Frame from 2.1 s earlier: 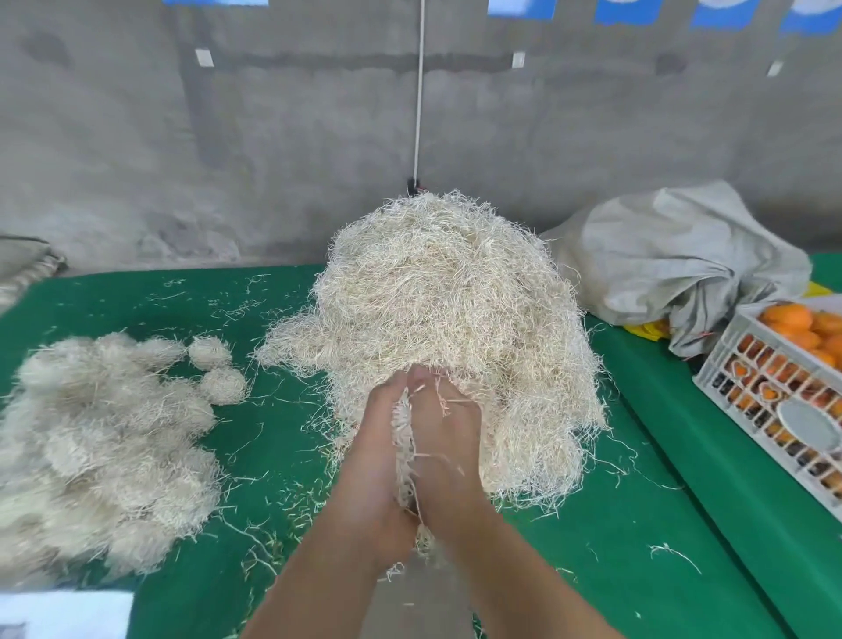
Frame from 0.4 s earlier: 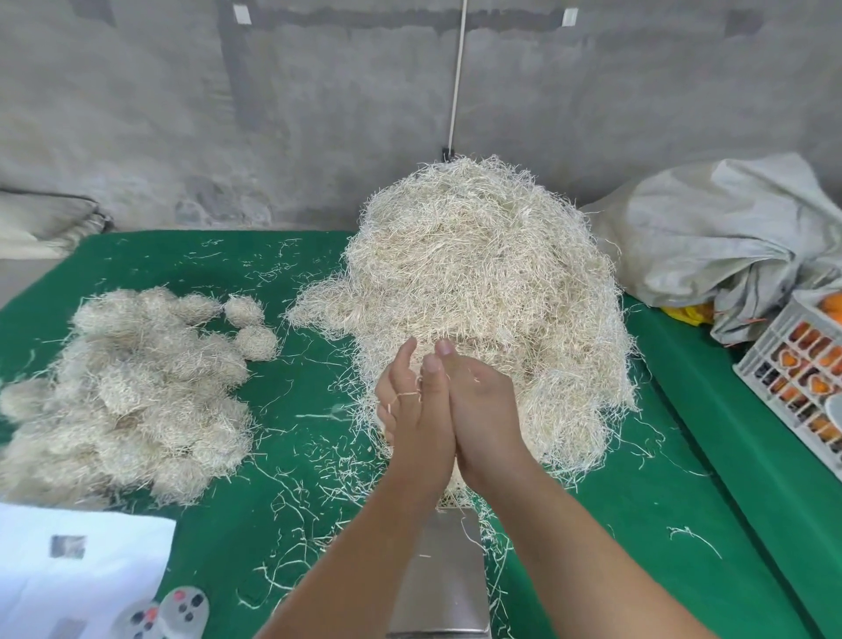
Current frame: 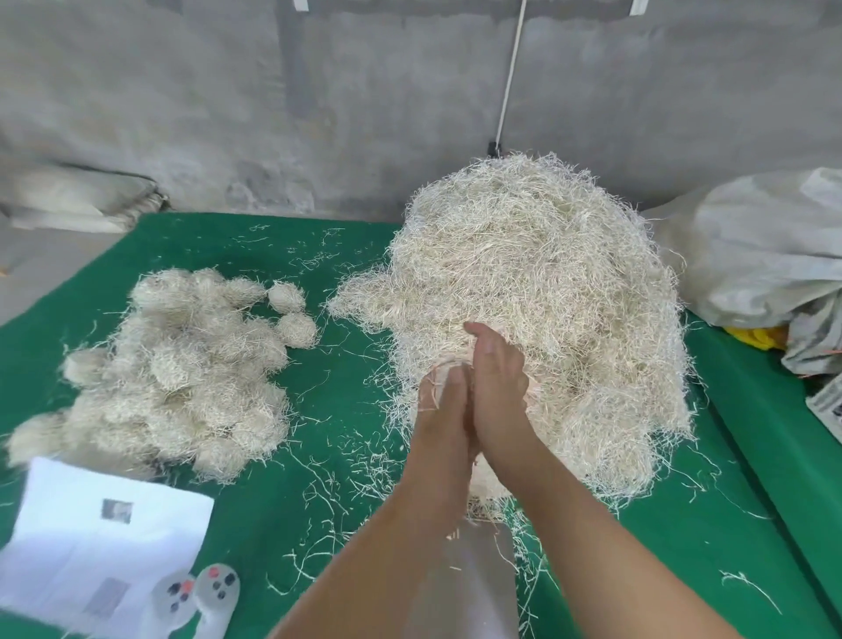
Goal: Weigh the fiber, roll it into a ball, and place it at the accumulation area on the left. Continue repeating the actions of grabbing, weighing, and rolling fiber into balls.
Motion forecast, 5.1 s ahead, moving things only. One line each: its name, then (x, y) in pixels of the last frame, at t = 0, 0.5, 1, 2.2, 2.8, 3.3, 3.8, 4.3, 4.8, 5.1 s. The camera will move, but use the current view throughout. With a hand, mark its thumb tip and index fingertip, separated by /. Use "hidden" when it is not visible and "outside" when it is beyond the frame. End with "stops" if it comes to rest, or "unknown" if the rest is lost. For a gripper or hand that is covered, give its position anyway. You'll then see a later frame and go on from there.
pale fiber ball: (460, 393) (362, 349) (277, 311) stops
pale fiber ball: hidden hidden hidden (444, 372) (457, 407) (472, 418) (436, 382) (388, 394) (395, 427) (446, 417)
left hand: (473, 359)/(470, 349) (244, 325)/(227, 258) (410, 403)/(409, 378) (474, 348)/(484, 371) (439, 427)/(434, 415) (464, 444)/(463, 429) (439, 364)/(458, 371) (419, 380)/(416, 382) (419, 422)/(416, 437) (467, 407)/(485, 419)
right hand: (481, 339)/(450, 326) (409, 383)/(409, 373) (474, 445)/(481, 416) (486, 420)/(470, 391) (490, 398)/(477, 365) (486, 397)/(478, 395) (445, 445)/(447, 389) (518, 397)/(508, 404) (529, 422)/(527, 361) (454, 455)/(463, 398)

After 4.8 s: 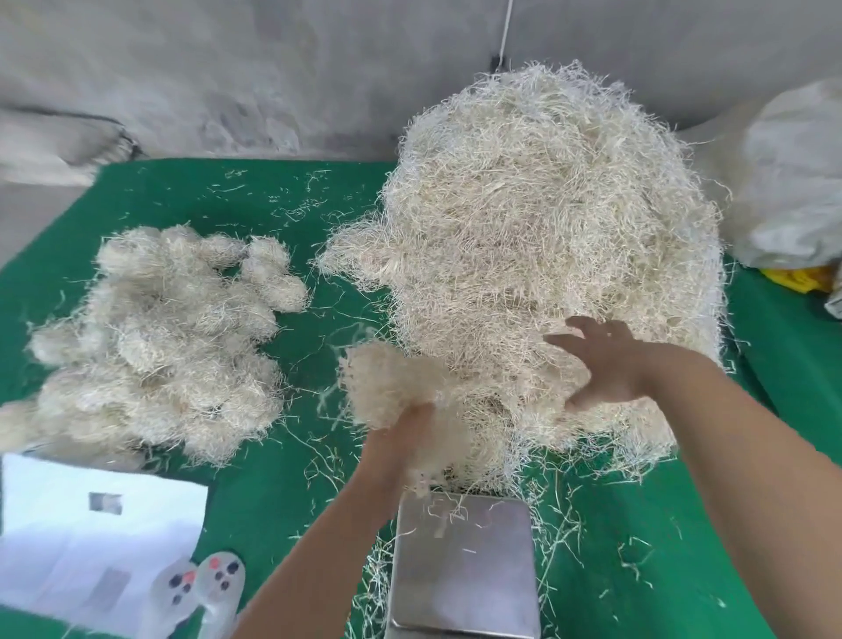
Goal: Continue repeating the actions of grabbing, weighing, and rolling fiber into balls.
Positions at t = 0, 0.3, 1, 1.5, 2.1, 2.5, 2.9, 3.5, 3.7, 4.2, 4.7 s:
pale fiber ball: (401, 399) (457, 392) (460, 520) (465, 526) stops
small fiber tuft: hidden hidden hidden hidden hidden hidden hidden (473, 384) (481, 376) (456, 359) (472, 362)
left hand: (428, 405)/(425, 417) (486, 395)/(506, 403) (402, 541)/(379, 459) (470, 580)/(480, 535) (456, 566)/(469, 525) (458, 545)/(433, 482) (424, 461)/(425, 439) (463, 426)/(448, 382) (497, 390)/(490, 355) (471, 345)/(451, 336) (408, 343)/(386, 351)
right hand: (553, 398)/(550, 325) (471, 449)/(479, 381) (500, 556)/(513, 476) (481, 598)/(486, 510) (486, 594)/(497, 508) (461, 554)/(479, 477) (466, 438)/(466, 451) (500, 383)/(489, 361) (494, 368)/(486, 353) (492, 390)/(501, 413) (567, 351)/(562, 344)

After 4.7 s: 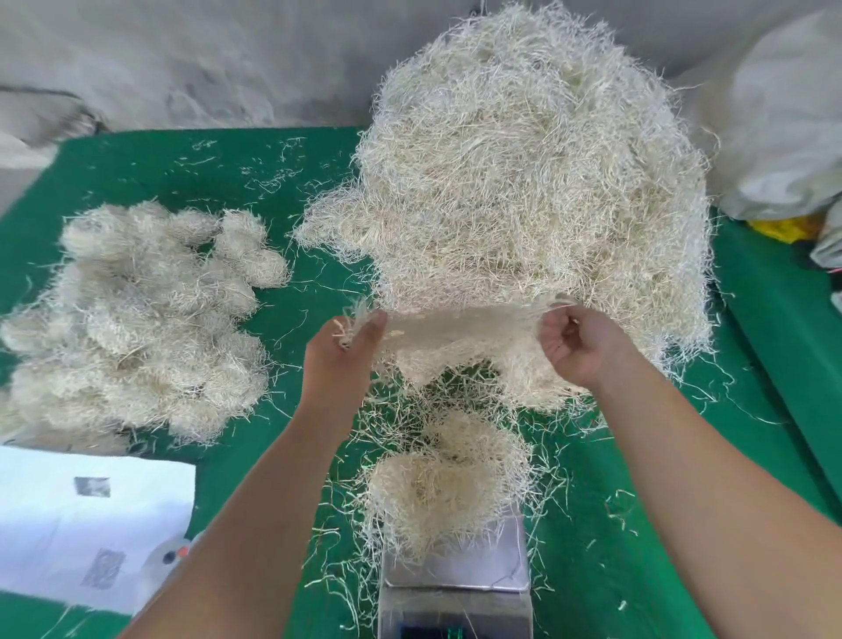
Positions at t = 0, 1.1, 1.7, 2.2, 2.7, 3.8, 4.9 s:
pale fiber ball: (445, 485) (445, 485) (445, 485) (445, 485) (453, 479) (456, 502) (455, 379)
small fiber tuft: (454, 325) (455, 337) (427, 337) (461, 397) hidden hidden hidden
left hand: (382, 306)/(365, 319) (423, 364)/(407, 359) (453, 342)/(448, 332) (454, 380)/(454, 377) (402, 473)/(383, 422) (433, 472)/(440, 432) (466, 381)/(470, 369)
right hand: (551, 310)/(547, 303) (526, 301)/(524, 305) (498, 321)/(505, 285) (458, 402)/(452, 360) (500, 532)/(502, 432) (450, 498)/(471, 406) (457, 380)/(429, 366)

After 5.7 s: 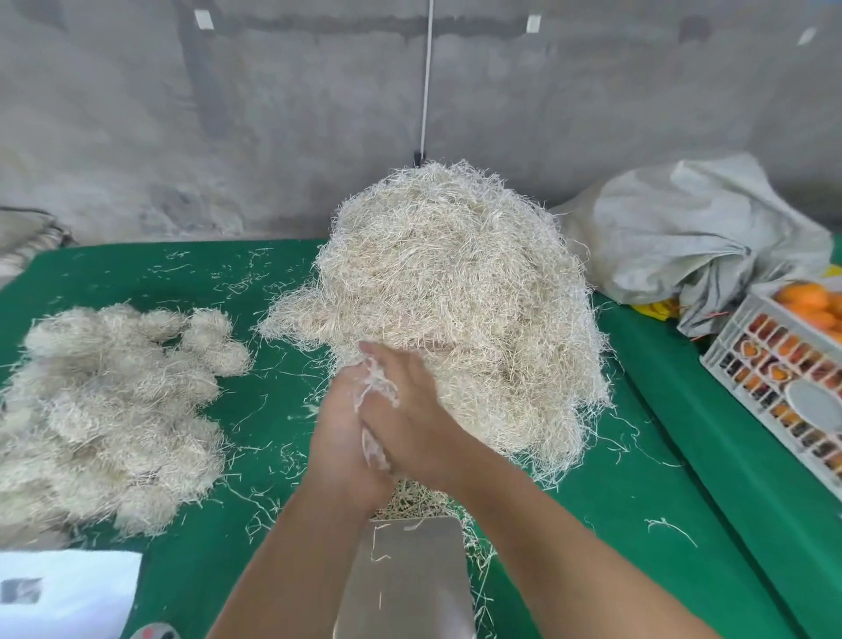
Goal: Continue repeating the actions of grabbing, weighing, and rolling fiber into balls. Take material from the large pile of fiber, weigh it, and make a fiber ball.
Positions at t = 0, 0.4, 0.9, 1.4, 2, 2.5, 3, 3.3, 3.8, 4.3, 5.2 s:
pale fiber ball: (376, 402) (402, 388) (458, 390) (433, 385) (413, 387) (412, 398) (317, 386) (236, 372) (99, 348) stops
loose fiber clump: hidden hidden hidden hidden hidden hidden hidden hidden hidden (441, 452) (415, 430)
left hand: (392, 376)/(412, 373) (407, 373)/(448, 403) (406, 391)/(426, 382) (429, 342)/(450, 368) (372, 330)/(397, 305) (417, 368)/(438, 377) (324, 400)/(302, 360) (125, 364)/(131, 296) (317, 445)/(315, 404) (430, 466)/(423, 434) (434, 434)/(440, 431)
right hand: (357, 406)/(351, 346) (380, 361)/(381, 365) (477, 317)/(479, 352) (406, 376)/(409, 344) (411, 342)/(395, 354) (421, 354)/(400, 347) (336, 391)/(353, 361) (322, 393)/(334, 371) (394, 437)/(414, 389) (460, 483)/(465, 472) (417, 471)/(406, 456)

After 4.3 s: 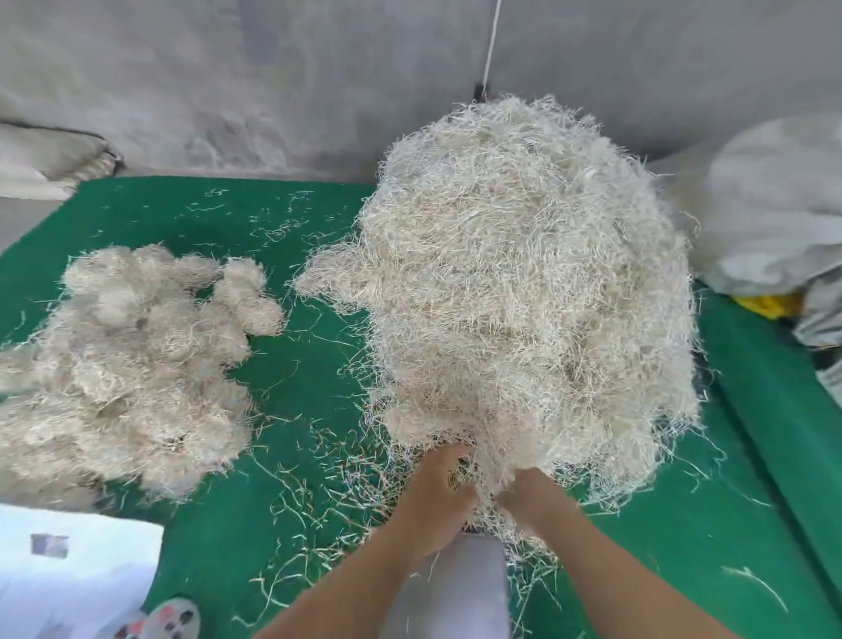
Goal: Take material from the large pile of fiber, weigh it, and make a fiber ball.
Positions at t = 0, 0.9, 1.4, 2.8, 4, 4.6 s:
loose fiber clump: (487, 461) (463, 447) (458, 401) (455, 392) (542, 302) (603, 268)
left hand: (475, 485)/(470, 442) (487, 456)/(495, 453) (436, 409)/(439, 398) (416, 352)/(422, 361) (489, 387)/(465, 355) (382, 401)/(364, 403)
right hand: (504, 496)/(510, 479) (463, 497)/(450, 476) (484, 459)/(497, 406) (479, 385)/(493, 358) (572, 277)/(547, 280) (646, 242)/(657, 231)

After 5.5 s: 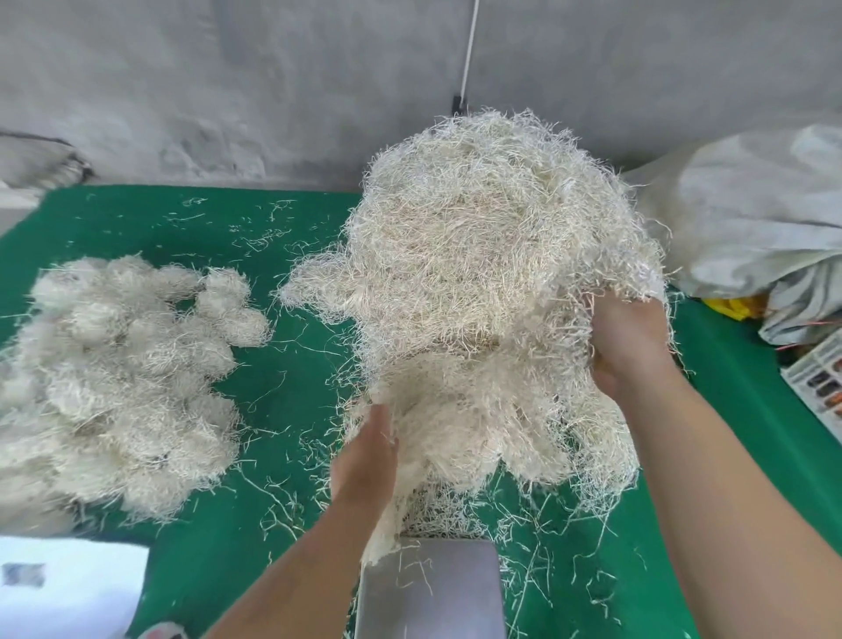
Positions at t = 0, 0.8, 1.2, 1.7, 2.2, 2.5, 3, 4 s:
loose fiber clump: (592, 303) (579, 226) (429, 367) (457, 498) (427, 598) (442, 619) stops
small fiber tuft: hidden hidden hidden hidden (391, 434) (389, 461) stops
left hand: (382, 432)/(386, 418) (493, 318)/(433, 243) (409, 322)/(438, 336) (377, 525)/(381, 520) (378, 480)/(391, 448) (373, 564)/(351, 518) (439, 612)/(451, 567) (366, 498)/(322, 445)
right hand: (592, 300)/(604, 294) (570, 248)/(599, 251) (483, 396)/(468, 355) (522, 490)/(537, 482) (440, 587)/(449, 577) (484, 545)/(523, 501) outside/(463, 552) (467, 636)/(470, 559)

